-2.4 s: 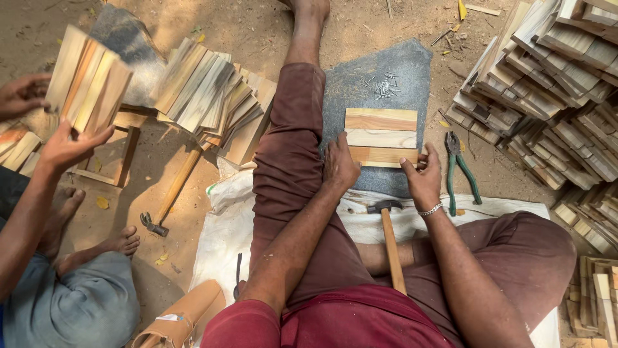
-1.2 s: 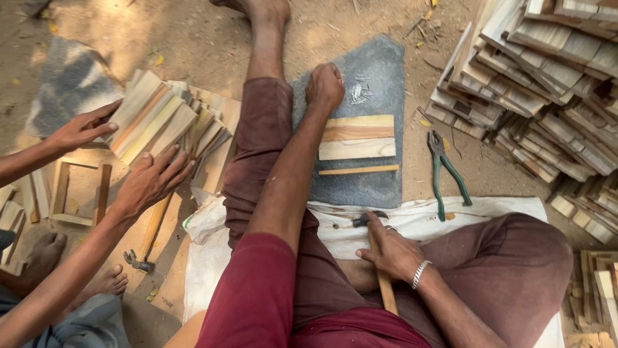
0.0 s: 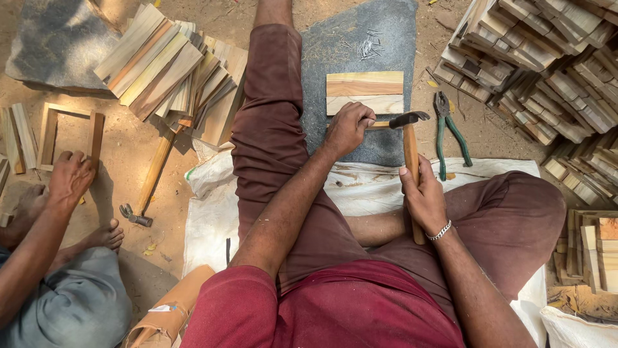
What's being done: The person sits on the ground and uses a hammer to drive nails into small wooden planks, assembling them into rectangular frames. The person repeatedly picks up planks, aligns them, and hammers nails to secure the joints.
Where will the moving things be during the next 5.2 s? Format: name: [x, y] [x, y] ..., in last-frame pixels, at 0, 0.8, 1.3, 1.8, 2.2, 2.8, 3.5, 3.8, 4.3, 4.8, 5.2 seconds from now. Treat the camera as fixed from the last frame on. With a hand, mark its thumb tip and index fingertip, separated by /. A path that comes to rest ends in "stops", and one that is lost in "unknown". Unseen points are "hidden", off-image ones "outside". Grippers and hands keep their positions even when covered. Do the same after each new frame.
wooden-handled claw hammer: [412, 169] [414, 161] [400, 157] [442, 155] [408, 160] [398, 151] [402, 127] [398, 133] [401, 128] [432, 127] [441, 93]
tan plank with yellow edge: [379, 125] [378, 122] [370, 123] [367, 126] [368, 126] [371, 145] [363, 136] [362, 139] [362, 138] [364, 144] [365, 143]
pale whitish plank: [367, 104] [367, 104] [367, 104] [367, 104] [367, 104] [367, 104] [367, 104] [367, 104] [367, 104] [367, 104] [362, 118]
left hand: [370, 120]/[370, 122] [371, 122]/[370, 122] [367, 121]/[368, 119] [366, 131]/[364, 121] [360, 132]/[360, 116] [363, 157]/[362, 141] [342, 131]/[330, 114] [342, 132]/[332, 115] [344, 133]/[334, 118] [358, 92]/[359, 77] [356, 155]/[357, 138]
right hand: [402, 170]/[414, 154] [399, 164]/[410, 149] [396, 166]/[409, 165] [417, 166]/[423, 161] [390, 168]/[403, 162] [389, 160]/[401, 164] [390, 135]/[402, 124] [387, 143]/[402, 130] [387, 143]/[402, 129] [420, 138]/[427, 129] [420, 98]/[434, 93]

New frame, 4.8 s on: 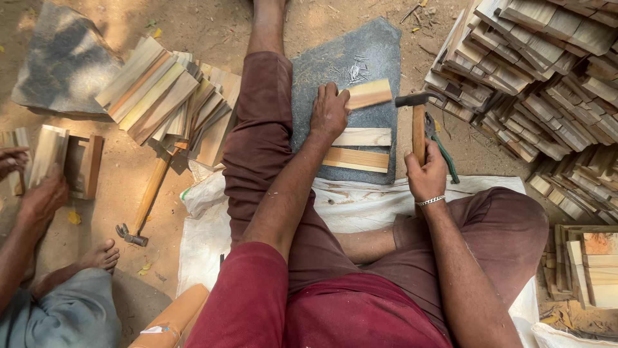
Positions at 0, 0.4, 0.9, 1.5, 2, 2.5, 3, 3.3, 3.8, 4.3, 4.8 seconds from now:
wooden-handled claw hammer: [419, 141] [424, 109] [408, 107] [426, 157] [394, 159] [412, 147] [422, 170] [420, 164] [432, 174] [464, 174] [414, 161]
tan plank with yellow edge: [355, 159] [356, 159] [358, 157] [365, 122] [356, 124] [363, 125] [367, 125] [374, 131] [387, 130] [376, 131] [370, 153]
pale whitish plank: [360, 137] [348, 132] [346, 134] [363, 132] [352, 132] [358, 132] [348, 133] [352, 135] [365, 134] [372, 129] [370, 149]
orange-streaked plank: [361, 96] [348, 95] stops
left hand: [348, 110]/[348, 96] [348, 170]/[348, 154] [347, 170]/[345, 160] [335, 127]/[339, 122] [333, 133]/[340, 124] [334, 129]/[337, 122] [346, 132]/[346, 124] [363, 134]/[361, 126] [377, 135]/[378, 128] [347, 138]/[348, 131] [338, 151]/[342, 144]
right hand: [408, 152]/[414, 143] [406, 114]/[418, 110] [414, 119]/[419, 122] [415, 170]/[444, 134] [391, 166]/[395, 136] [395, 157]/[413, 126] [412, 181]/[435, 149] [412, 179]/[442, 142] [416, 186]/[448, 153] [442, 190]/[481, 159] [401, 172]/[423, 137]

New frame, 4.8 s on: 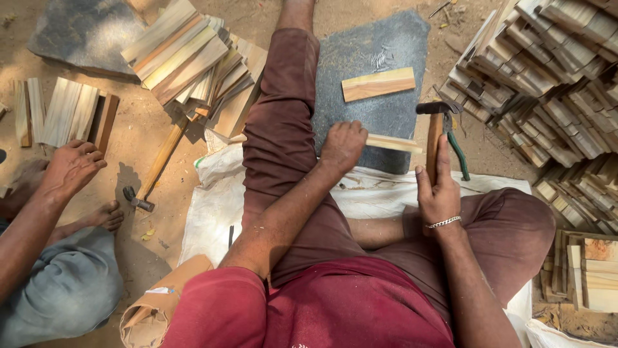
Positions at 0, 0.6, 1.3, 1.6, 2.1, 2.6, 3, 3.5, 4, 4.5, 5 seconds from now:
wooden-handled claw hammer: [434, 157] [400, 170] [441, 164] [437, 166] [413, 167] [416, 161] [414, 159] [413, 160] [415, 162] [418, 161] [425, 161]
tan plank with yellow edge: [386, 145] [373, 157] [375, 141] [377, 153] [375, 139] hidden hidden hidden hidden [375, 141] [376, 149]
pale whitish plank: [388, 140] [374, 142] [378, 123] [382, 141] [375, 134] [372, 126] [372, 126] [372, 126] [372, 126] [374, 129] [371, 132]
orange-streaked plank: [379, 84] [379, 84] [379, 84] [379, 84] [379, 84] [384, 77] [373, 88] [369, 90] [369, 90] [369, 90] [373, 108]
left hand: [354, 139]/[358, 132] [357, 150]/[364, 133] [356, 143]/[360, 118] [357, 143]/[359, 126] [355, 133]/[360, 130] [365, 63]/[364, 61] [363, 98]/[364, 74] [373, 67]/[376, 64] [373, 67]/[376, 62] [365, 133]/[367, 123] [363, 105]/[366, 93]
right hand: [418, 167]/[447, 134] [395, 184]/[404, 149] [426, 175]/[457, 147] [425, 175]/[456, 147] [403, 180]/[420, 146] [406, 176]/[426, 143] [406, 175]/[427, 143] [404, 177]/[424, 145] [404, 177]/[425, 146] [407, 172]/[429, 145] [414, 167]/[437, 142]

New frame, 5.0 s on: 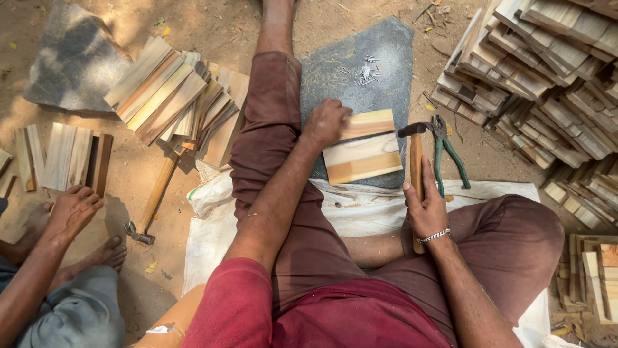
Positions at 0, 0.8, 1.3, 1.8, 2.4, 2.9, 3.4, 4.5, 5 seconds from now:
wooden-handled claw hammer: [416, 178] [412, 177] [410, 176] [395, 172] [398, 176] [399, 173] [397, 173] [406, 168] [399, 166]
orange-streaked plank: [361, 125] [364, 144] [366, 139] stops
left hand: [350, 123]/[352, 111] [357, 172]/[352, 139] [354, 165]/[353, 137] [360, 124]/[356, 117] [357, 85]/[354, 75] [364, 134]/[362, 132] [364, 135]/[362, 136] [360, 136]/[359, 136] [359, 133]/[360, 132]
right hand: [405, 186]/[427, 158] [402, 187]/[424, 156] [398, 185]/[420, 154] [390, 185]/[403, 150] [392, 186]/[406, 151] [392, 187]/[407, 153] [389, 185]/[405, 152] [397, 181]/[416, 151] [396, 183]/[409, 150]

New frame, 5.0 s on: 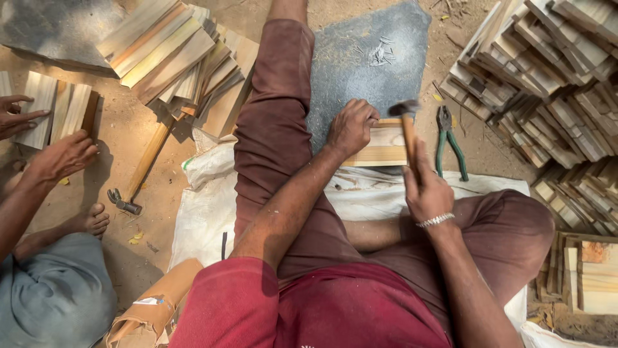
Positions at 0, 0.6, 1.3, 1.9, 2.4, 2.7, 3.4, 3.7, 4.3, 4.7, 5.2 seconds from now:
wooden-handled claw hammer: [412, 155] [458, 189] [402, 162] [402, 156] [432, 152] [419, 132] [412, 132] [411, 131] [414, 132] [458, 56] [437, 89]
orange-streaked plank: [380, 122] [383, 124] [378, 124] [378, 123] [379, 107] [376, 115] stops
left hand: [373, 117]/[375, 115] [374, 129]/[376, 108] [373, 127]/[372, 110] [369, 128]/[373, 111] [368, 119]/[379, 106] [354, 141]/[343, 115] [356, 133]/[342, 110] [358, 132]/[343, 110] [357, 130]/[341, 108] [365, 164]/[368, 123] [363, 166]/[369, 125]
right hand: [407, 172]/[425, 139] [428, 180]/[460, 156] [400, 174]/[416, 144] [399, 177]/[412, 144] [419, 158]/[423, 158] [402, 141]/[415, 134] [395, 145]/[413, 131] [396, 145]/[412, 132] [399, 142]/[415, 131] [442, 73]/[447, 74] [439, 96]/[442, 93]

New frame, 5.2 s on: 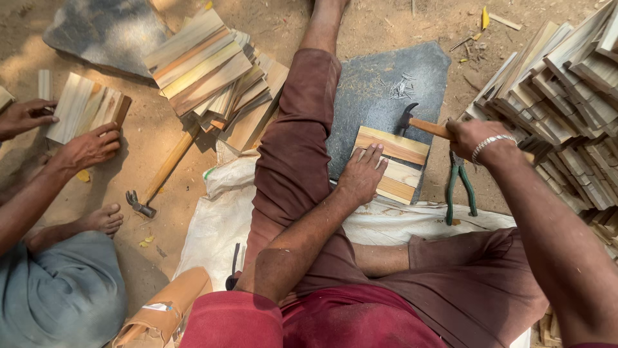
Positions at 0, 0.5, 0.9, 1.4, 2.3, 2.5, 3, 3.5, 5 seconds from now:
wooden-handled claw hammer: [454, 134] [468, 190] [479, 199] [451, 206] [471, 216] [462, 209] [414, 196] [422, 230] [454, 198]
tan plank with yellow edge: [386, 187] [410, 162] [412, 166] [414, 166] [405, 149] [394, 130] [397, 131] [419, 134] [432, 160]
pale whitish plank: [392, 170] [405, 177] [409, 172] [410, 173] [407, 162] [395, 149] [396, 150] [405, 154] [415, 161]
orange-streaked plank: [392, 146] [399, 185] [403, 175] [405, 175] [405, 174] [396, 167] [396, 168] [390, 172] [396, 154]
left hand: [374, 196]/[385, 157] [382, 166]/[374, 128] [370, 160]/[380, 156] [369, 165]/[381, 158] [374, 166]/[380, 159] [372, 180]/[383, 159] [371, 180]/[384, 161] [394, 147]/[384, 134] [406, 155]/[406, 150]
right hand: [456, 142]/[458, 139] [447, 188]/[450, 190] [462, 203]/[468, 201] [451, 224]/[461, 221] [449, 222]/[453, 222] [446, 225]/[454, 213] [408, 210]/[422, 212] [418, 224]/[409, 228] [443, 217]/[459, 218]

